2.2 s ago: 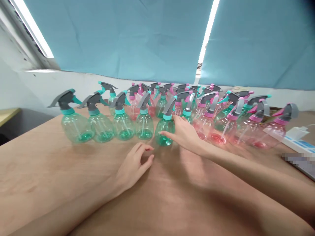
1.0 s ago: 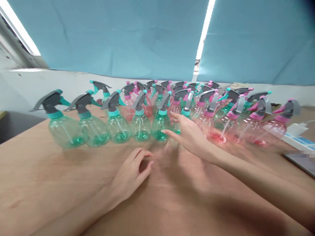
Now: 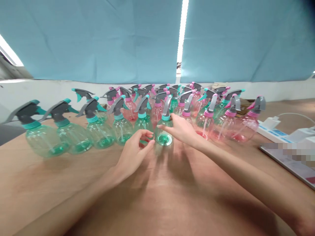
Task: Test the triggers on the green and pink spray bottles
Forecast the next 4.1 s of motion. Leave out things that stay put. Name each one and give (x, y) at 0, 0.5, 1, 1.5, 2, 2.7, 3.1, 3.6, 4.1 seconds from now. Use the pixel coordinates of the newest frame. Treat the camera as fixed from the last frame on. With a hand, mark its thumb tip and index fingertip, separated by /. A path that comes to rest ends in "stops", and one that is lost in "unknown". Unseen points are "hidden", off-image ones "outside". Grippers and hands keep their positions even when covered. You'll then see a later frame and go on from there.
green spray bottle: (165, 130) (169, 159) (165, 164) (160, 155) (159, 155) (158, 154) (160, 153) (162, 152) (164, 151)
left hand: (153, 140)/(153, 137) (183, 141)/(175, 123) (174, 143)/(179, 135) (164, 137)/(169, 130) (162, 138)/(165, 138) (164, 135)/(169, 128) unknown
right hand: (159, 125)/(168, 123) (162, 160)/(168, 141) (170, 182)/(165, 149) (179, 172)/(174, 150) unknown

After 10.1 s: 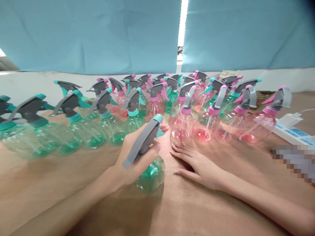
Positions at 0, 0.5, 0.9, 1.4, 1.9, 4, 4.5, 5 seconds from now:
green spray bottle: hidden hidden (149, 167) (147, 169) (149, 167) (144, 176) (151, 173) (161, 170)

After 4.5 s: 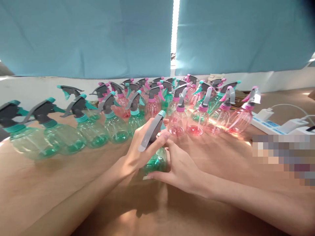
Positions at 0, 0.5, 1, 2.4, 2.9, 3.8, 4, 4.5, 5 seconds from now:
green spray bottle: (155, 157) (163, 155) (159, 134) (162, 116) stops
pink spray bottle: (178, 121) (178, 121) (178, 121) (178, 121) (179, 118) (196, 158) (192, 165) (176, 158) (172, 156)
left hand: (167, 133)/(167, 128) (176, 144)/(166, 118) (148, 152)/(148, 145) (176, 161)/(175, 146) (181, 163)/(183, 155) (204, 139)/(196, 119) (192, 141)/(195, 132) (172, 139)/(182, 130) (170, 140)/(176, 138)
right hand: (148, 175)/(154, 140) (152, 168)/(158, 137) (154, 140)/(162, 120) (181, 122)/(182, 116) (173, 115)/(179, 110) (174, 166)/(179, 146) (174, 188)/(176, 154) (184, 165)/(176, 145) (185, 170)/(176, 148)

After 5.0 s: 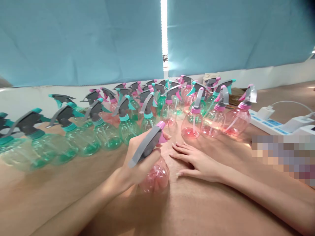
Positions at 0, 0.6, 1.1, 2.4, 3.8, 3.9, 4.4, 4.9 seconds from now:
pink spray bottle: (154, 170) (155, 167) (156, 165) (156, 164) stops
left hand: (157, 149)/(164, 146) (159, 149)/(164, 142) (161, 146)/(168, 133) (160, 149)/(165, 133) (160, 147)/(165, 138) (161, 148)/(164, 137) stops

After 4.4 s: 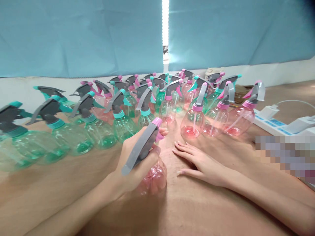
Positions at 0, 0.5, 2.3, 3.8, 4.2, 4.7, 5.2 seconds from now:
left hand: (159, 150)/(165, 135) (158, 150)/(162, 136) (155, 147)/(159, 145) (157, 145)/(163, 137) (159, 145)/(166, 134) (153, 152)/(162, 146) (154, 151)/(158, 151)

